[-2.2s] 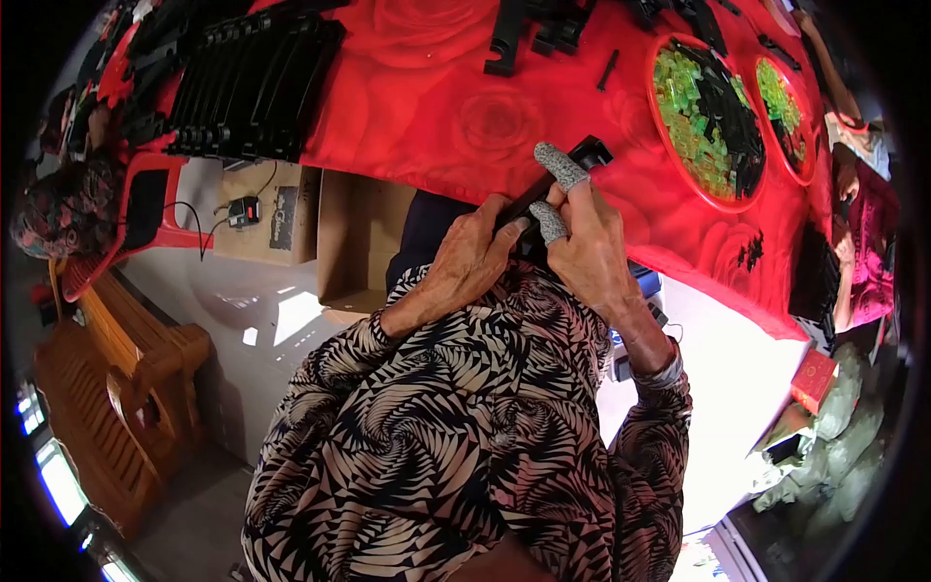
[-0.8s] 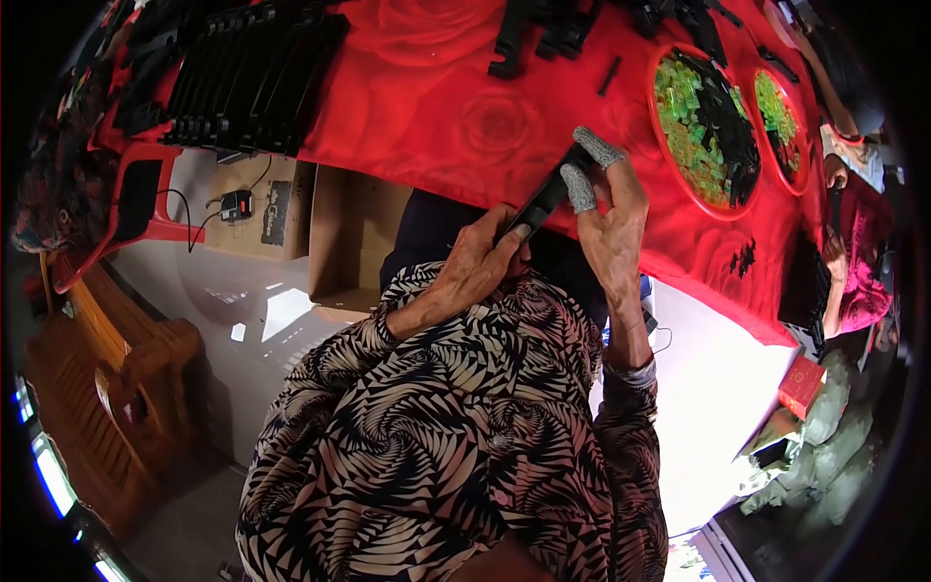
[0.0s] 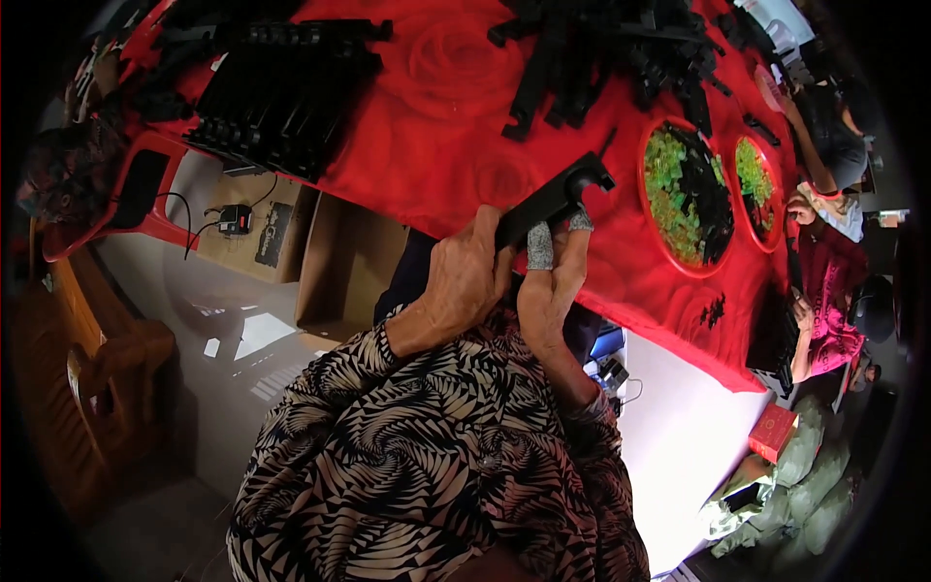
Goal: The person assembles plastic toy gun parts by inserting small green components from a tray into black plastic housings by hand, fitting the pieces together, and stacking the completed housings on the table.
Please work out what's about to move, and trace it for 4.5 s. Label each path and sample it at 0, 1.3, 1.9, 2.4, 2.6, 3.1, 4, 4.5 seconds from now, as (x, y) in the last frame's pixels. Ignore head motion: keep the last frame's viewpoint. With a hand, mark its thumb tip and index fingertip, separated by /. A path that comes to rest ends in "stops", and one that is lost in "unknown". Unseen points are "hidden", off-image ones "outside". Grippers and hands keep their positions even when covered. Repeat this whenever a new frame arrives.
long black plastic housing: (541, 207) (494, 275) (486, 296) (476, 319) (473, 316) (478, 328) (510, 262) (527, 269)
left hand: (506, 245)/(500, 221) (479, 285)/(494, 234) (462, 314)/(470, 280) (459, 327)/(457, 303) (455, 330)/(457, 303) (457, 340)/(461, 317) (497, 277)/(488, 280) (521, 275)/(511, 288)
right hand: (537, 231)/(551, 205) (543, 293)/(535, 273) (526, 321)/(531, 301) (514, 339)/(507, 327) (514, 334)/(507, 314) (513, 340)/(500, 324) (514, 203)/(514, 197) (541, 202)/(544, 196)

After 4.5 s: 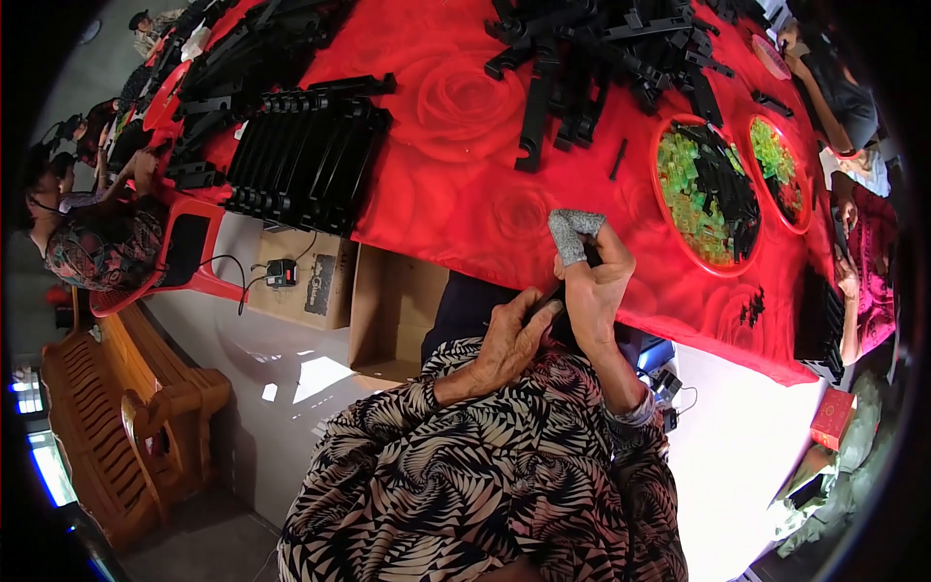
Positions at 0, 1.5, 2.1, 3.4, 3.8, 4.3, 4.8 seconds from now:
long black plastic housing: (554, 297) (545, 273) (539, 269) (510, 314) (513, 292) (505, 283) (496, 309)
left hand: (551, 303)/(544, 316) (552, 309)/(555, 286) (550, 323)/(545, 287) (493, 241)/(511, 279) (493, 225)/(515, 261) (482, 205)/(500, 246) (473, 233)/(486, 278)
right hand: (556, 231)/(558, 225) (558, 200)/(563, 178) (547, 302)/(550, 286) (516, 309)/(503, 299) (523, 295)/(511, 289) (522, 306)/(521, 282) (510, 325)/(517, 316)

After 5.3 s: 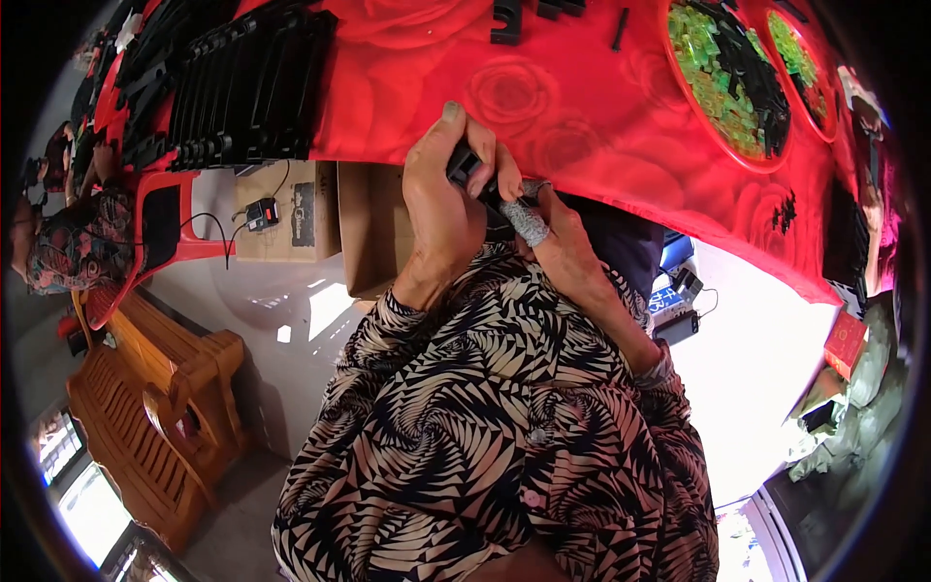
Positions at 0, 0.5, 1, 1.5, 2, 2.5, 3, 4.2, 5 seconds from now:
long black plastic housing: (492, 199) (485, 181) (507, 159) (568, 175) (558, 162) (555, 157) (556, 171) (502, 147) (503, 140)
left hand: (445, 108)/(474, 159) (386, 89)/(399, 114) (394, 99)/(415, 112) (490, 191)/(550, 203) (519, 159)/(574, 200) (527, 171)/(549, 168) (531, 195)/(531, 170) (469, 142)/(515, 179) (465, 147)/(510, 170)
right hand: (514, 213)/(516, 200) (549, 214)/(549, 166) (606, 180)/(589, 146) (647, 121)/(632, 98) (615, 114)/(581, 87) (568, 160)/(545, 146) (563, 170)/(537, 143) (513, 214)/(537, 140) (509, 205)/(535, 136)

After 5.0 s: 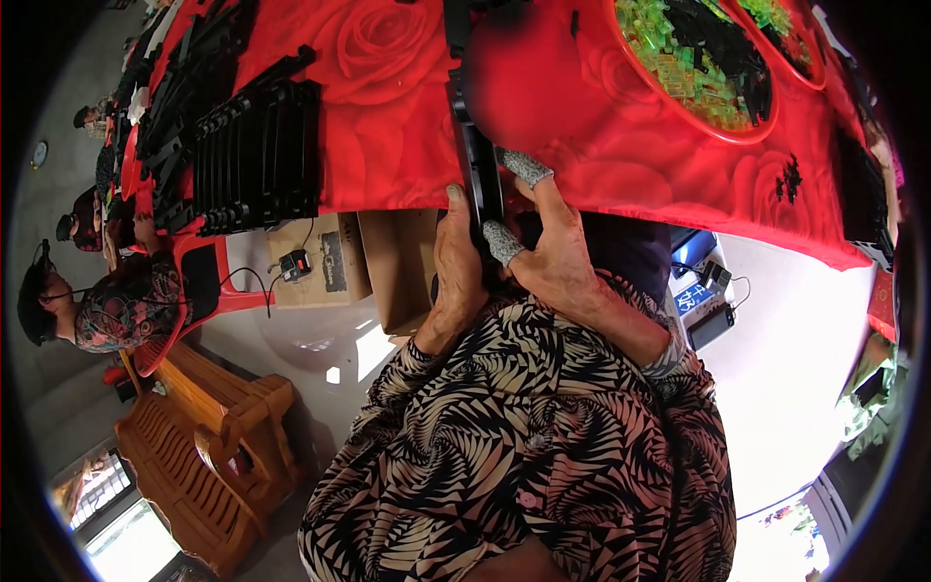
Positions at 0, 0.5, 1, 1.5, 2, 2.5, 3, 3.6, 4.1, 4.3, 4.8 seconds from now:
long black plastic housing: (480, 175) (513, 218) (495, 227) (490, 213) (490, 210) (491, 217) (475, 215) (452, 220) (463, 219) (463, 215) (473, 211)
left hand: (447, 188)/(496, 200) (500, 223)/(508, 232) (451, 217)/(471, 199) (445, 150)/(452, 151) (497, 151)/(492, 163) (496, 162)/(493, 178) (435, 137)/(445, 152) (438, 120)/(448, 140) (456, 127)/(468, 146) (456, 129)/(468, 148) (482, 135)/(486, 159)
right hand: (495, 235)/(507, 165) (525, 224)/(518, 157) (539, 258)/(538, 229) (499, 225)/(499, 207) (499, 226)/(480, 226) (506, 232)/(490, 246) (491, 231)/(483, 215) (494, 255)/(467, 210) (492, 250)/(464, 204) (486, 249)/(460, 205) (493, 254)/(479, 222)

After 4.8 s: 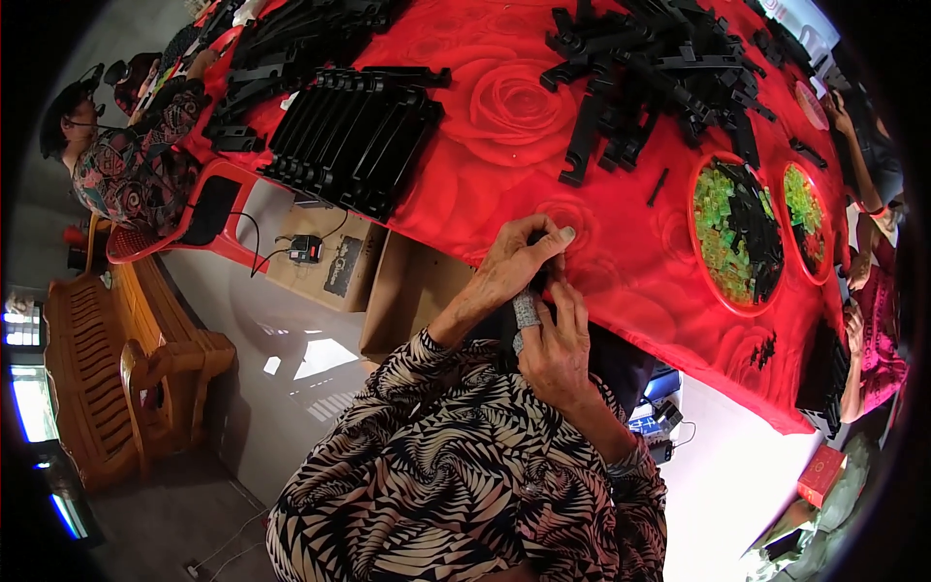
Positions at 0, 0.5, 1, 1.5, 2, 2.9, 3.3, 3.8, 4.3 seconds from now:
long black plastic housing: (531, 288) (525, 285) (488, 299) (478, 236) (377, 139) (389, 137) (386, 138) (368, 138) (368, 138)
left hand: (569, 233)/(559, 252) (563, 232)/(551, 251) (498, 249)/(505, 235) (413, 242)/(408, 231) (365, 175)/(340, 179) (356, 170)/(339, 176) (355, 175)/(330, 176) (336, 183)/(312, 184) (526, 187)/(504, 169)
right hand: (528, 328)/(530, 298) (516, 341)/(525, 324) (568, 314)/(576, 292) (626, 294)/(630, 275) (626, 303)/(625, 285) (623, 302)/(624, 286) (628, 299)/(627, 291) (613, 312)/(617, 294) (619, 308)/(621, 293)

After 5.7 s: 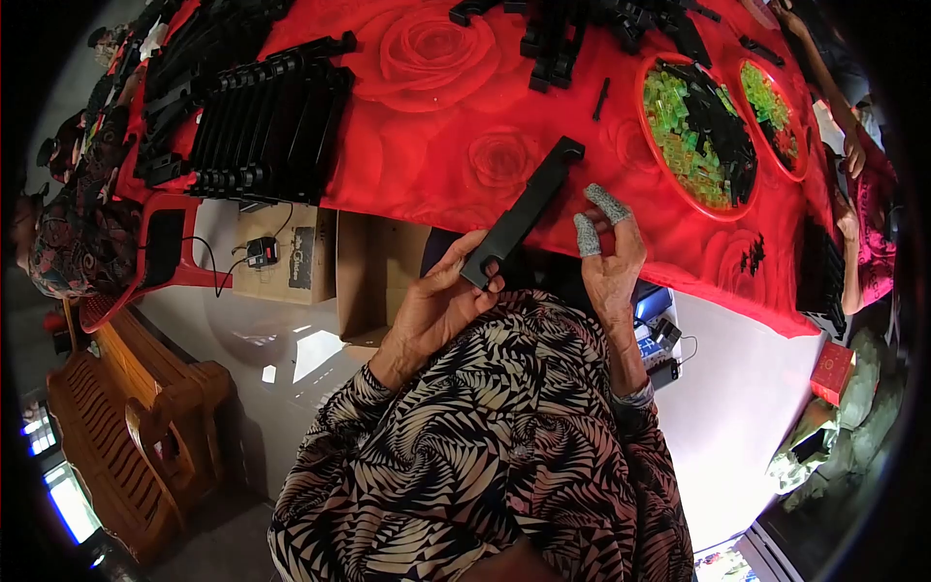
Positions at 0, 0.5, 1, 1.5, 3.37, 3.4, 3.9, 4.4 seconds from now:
long black plastic housing: (525, 212) (532, 215) (522, 206) (470, 270) (552, 219) (550, 219) (552, 234) (551, 236)
left hand: (452, 256)/(486, 232) (480, 264)/(482, 244) (458, 250)/(485, 248) (511, 297)/(515, 269) (506, 238)/(541, 257) (507, 240)/(542, 258) (513, 259)/(539, 254) (522, 247)/(545, 250)
right hand: (582, 224)/(594, 194) (587, 226)/(593, 199) (583, 224)/(590, 201) (525, 288)/(511, 247) (681, 148)/(663, 122) (682, 149)/(664, 122) (659, 163)/(663, 149) (615, 225)/(621, 202)

